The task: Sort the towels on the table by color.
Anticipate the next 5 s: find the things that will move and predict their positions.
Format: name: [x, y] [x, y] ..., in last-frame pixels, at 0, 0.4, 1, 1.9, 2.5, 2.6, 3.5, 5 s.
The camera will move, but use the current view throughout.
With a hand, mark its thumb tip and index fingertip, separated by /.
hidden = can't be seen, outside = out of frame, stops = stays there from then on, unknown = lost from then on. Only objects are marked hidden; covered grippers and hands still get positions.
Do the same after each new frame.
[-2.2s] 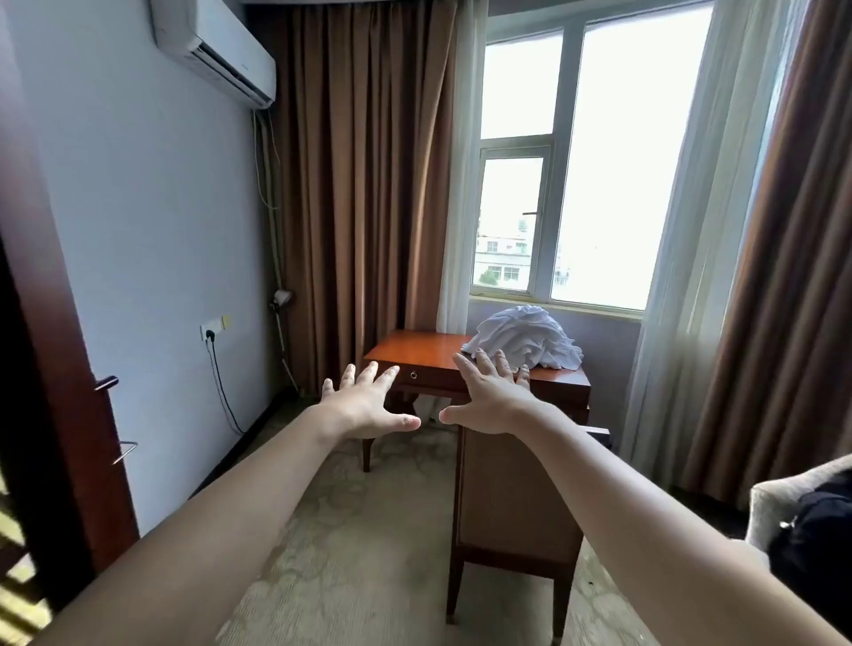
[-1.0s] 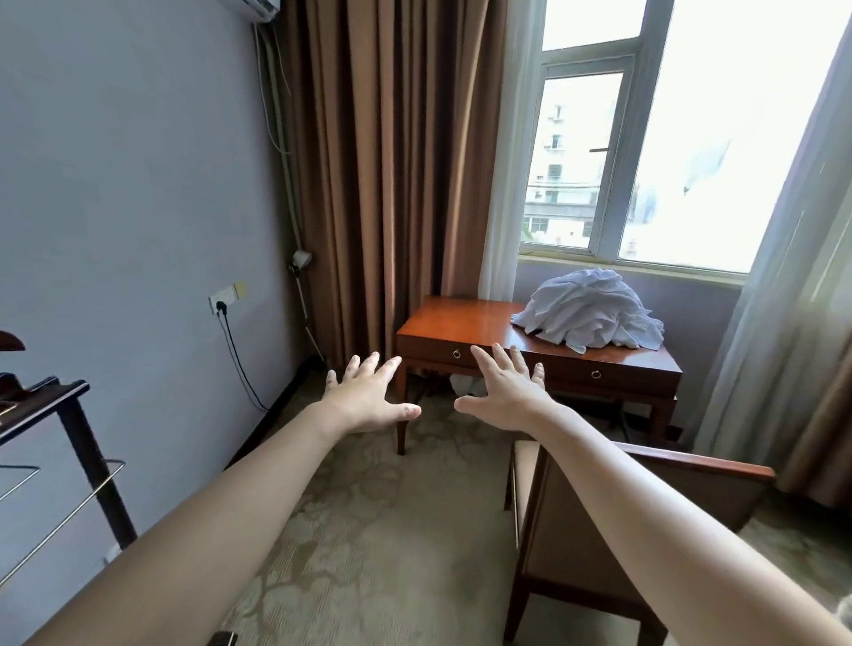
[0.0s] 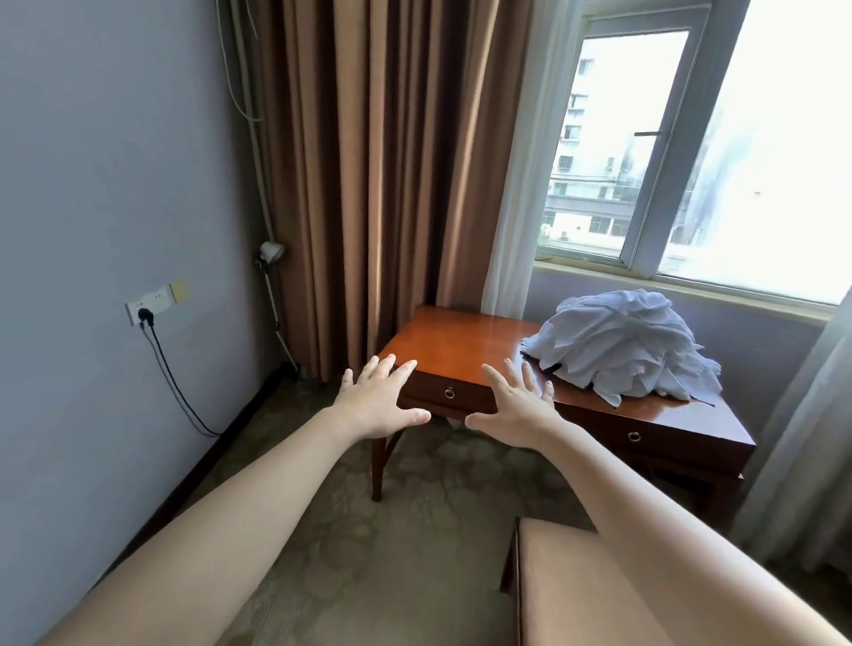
bundle of white towels: [620, 330] [620, 330] [620, 330] [620, 330] [620, 330] [620, 330] [621, 334] [450, 317]
left hand: [427, 410]/[412, 356] [443, 338]/[441, 303] [485, 310]/[485, 286] [571, 289]/[579, 273] [613, 294]/[615, 281] [621, 296]/[618, 284] [629, 302]/[618, 309] [453, 292]/[434, 281]
right hand: [467, 415]/[482, 360] [472, 342]/[493, 307] [509, 313]/[528, 291] [592, 295]/[617, 279] [628, 293]/[656, 285] [631, 295]/[661, 287] [637, 305]/[668, 313] [454, 288]/[465, 281]

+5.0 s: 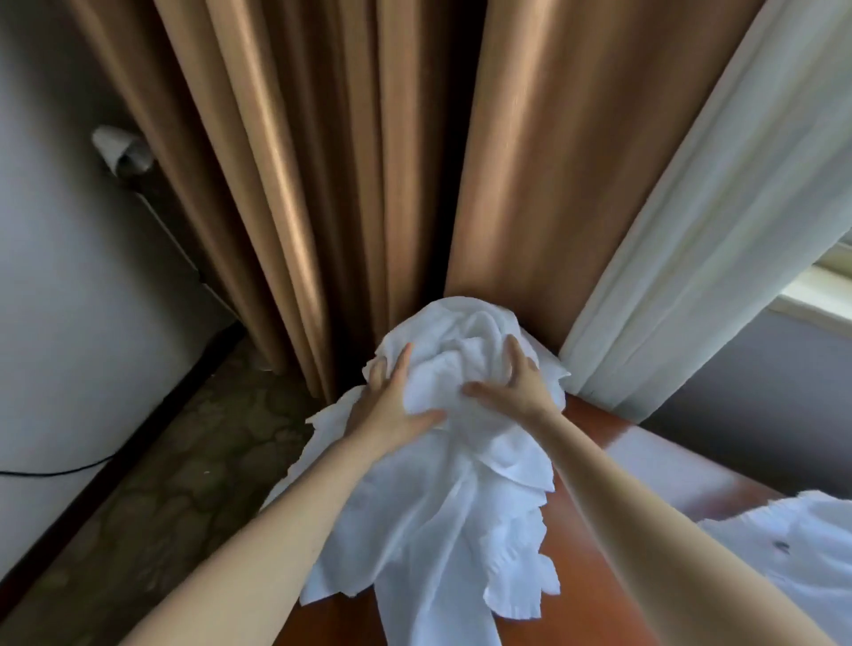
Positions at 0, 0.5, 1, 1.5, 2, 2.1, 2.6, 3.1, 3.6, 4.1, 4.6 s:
bundle of white towels: hidden outside outside outside outside outside outside outside [664, 547] [482, 447] [476, 458]
left hand: [449, 409]/[406, 343] [456, 432]/[426, 376] [790, 616]/[767, 509] outside outside outside outside outside [729, 517]/[705, 480] [488, 421]/[408, 329] [488, 423]/[460, 362]
right hand: [460, 385]/[508, 336] [490, 432]/[512, 386] [842, 625]/outside outside outside outside outside outside [786, 565]/[828, 454] [507, 433]/[566, 341] [495, 421]/[514, 356]

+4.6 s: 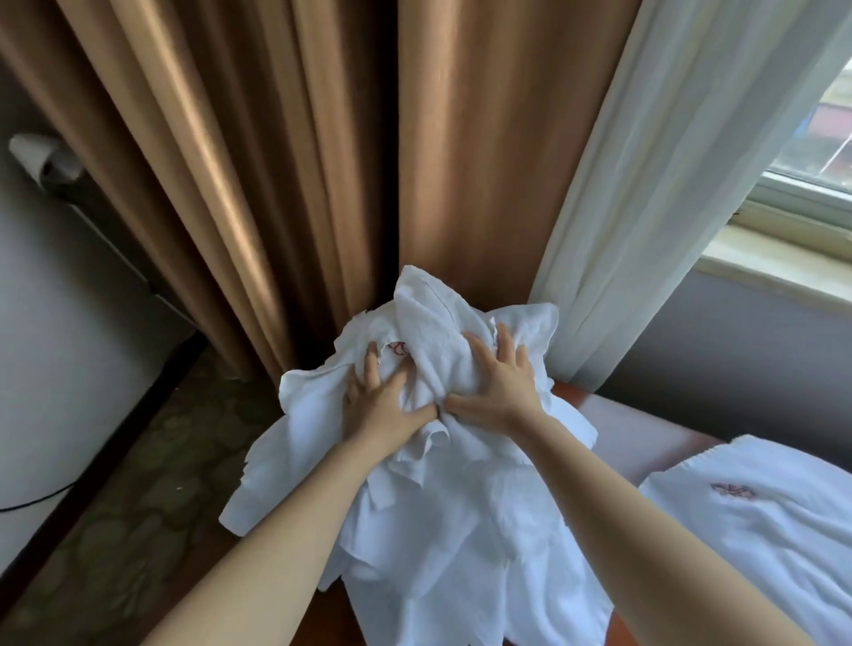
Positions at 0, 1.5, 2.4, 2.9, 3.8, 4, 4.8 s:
bundle of white towels: [439, 440] [437, 365] stops
white towel with red flower mark: [779, 553] [779, 553] [777, 602] [787, 592] [431, 384] [440, 415] [463, 398]
left hand: [442, 403]/[412, 347] outside outside outside [363, 199]/[382, 161] [419, 341]/[425, 299] [485, 252]/[494, 294]
right hand: [447, 400]/[463, 336] outside outside outside [463, 259]/[493, 179] [465, 351]/[466, 299] [505, 313]/[476, 320]

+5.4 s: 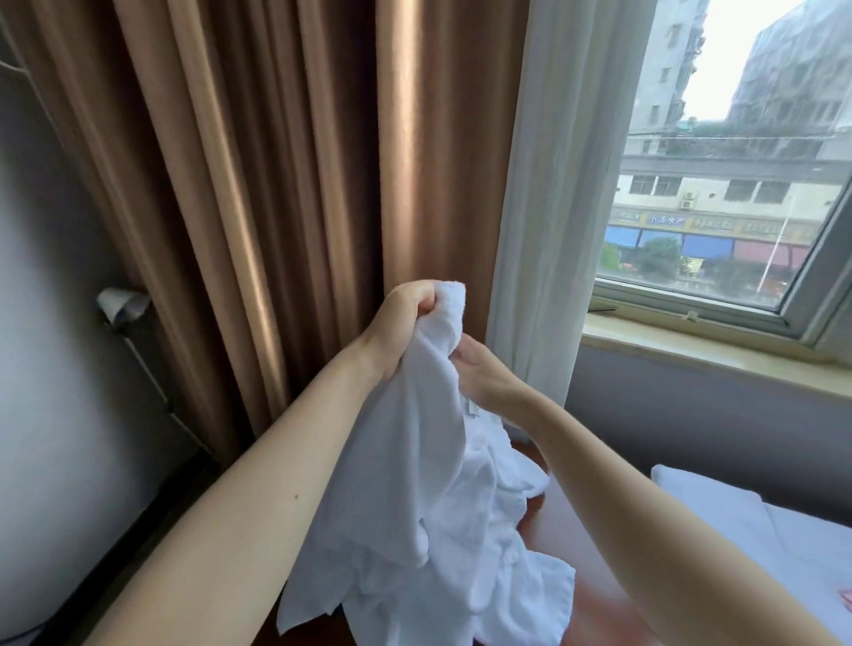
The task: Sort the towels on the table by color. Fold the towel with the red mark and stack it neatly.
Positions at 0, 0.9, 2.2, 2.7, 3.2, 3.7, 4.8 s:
white towel with red flower mark: [406, 433] [796, 482] outside outside outside outside outside
white towel with ribbed edge: hidden [598, 616] [583, 599] stops
left hand: [435, 310]/[431, 318] [787, 316]/[755, 341] outside outside outside outside outside
right hand: [431, 355]/[422, 357] [850, 371]/outside outside outside outside outside outside

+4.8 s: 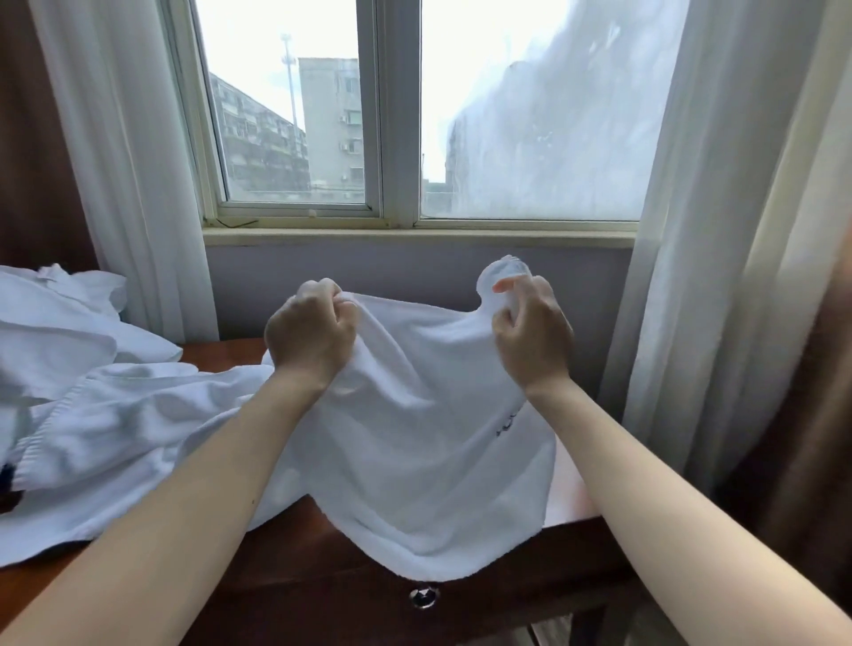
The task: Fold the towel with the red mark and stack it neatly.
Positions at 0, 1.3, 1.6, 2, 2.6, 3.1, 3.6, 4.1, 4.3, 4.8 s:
white towel with red flower mark: [419, 433] [423, 534] [421, 539] [424, 546] [455, 493] [440, 509] [428, 500] [451, 472] stops
white towel with ribbed edge: [120, 433] [120, 433] [120, 433] [120, 433] [120, 433] [120, 433] [120, 433] [116, 432] [125, 424] [104, 404]
left hand: [332, 298]/[332, 307] [418, 379]/[421, 375] [426, 392]/[424, 386] [434, 410]/[422, 401] [436, 341]/[433, 339] [450, 428]/[451, 426] [452, 442]/[461, 438] [251, 381]/[263, 381] [189, 416]/[212, 402] [140, 425]/[162, 408]
right hand: [510, 308]/[499, 287] [478, 374]/[474, 376] [464, 392]/[455, 377] [475, 412]/[471, 393] [513, 336]/[512, 338] [536, 417]/[523, 419] [498, 434]/[493, 423] [293, 374]/[280, 360] [232, 393]/[225, 384] [168, 414]/[168, 397]

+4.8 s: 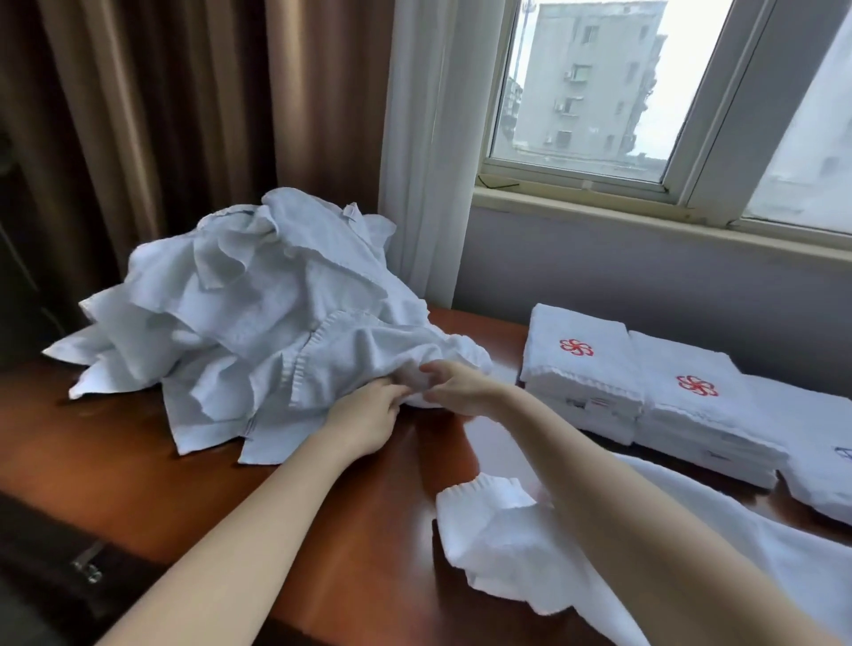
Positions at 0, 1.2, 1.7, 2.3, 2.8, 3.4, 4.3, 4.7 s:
white towel with red flower mark: [639, 553] [567, 515] [556, 515] [537, 528] [511, 492] [527, 508] [594, 498] [582, 490]
white towel with ribbed edge: [373, 362] [422, 426] stops
left hand: [398, 397]/[416, 382] [425, 403]/[431, 423] [412, 471]/[407, 462] [409, 456]/[430, 441] [402, 342]/[400, 359] [360, 408]/[365, 395] [294, 454]/[296, 428] [317, 405]/[319, 387]
right hand: [426, 397]/[423, 372] [544, 458]/[540, 446] [521, 433]/[510, 401] [458, 421]/[443, 408] [462, 316]/[490, 335] [419, 399]/[408, 403] [404, 561]/[394, 569] [459, 446]/[441, 436]

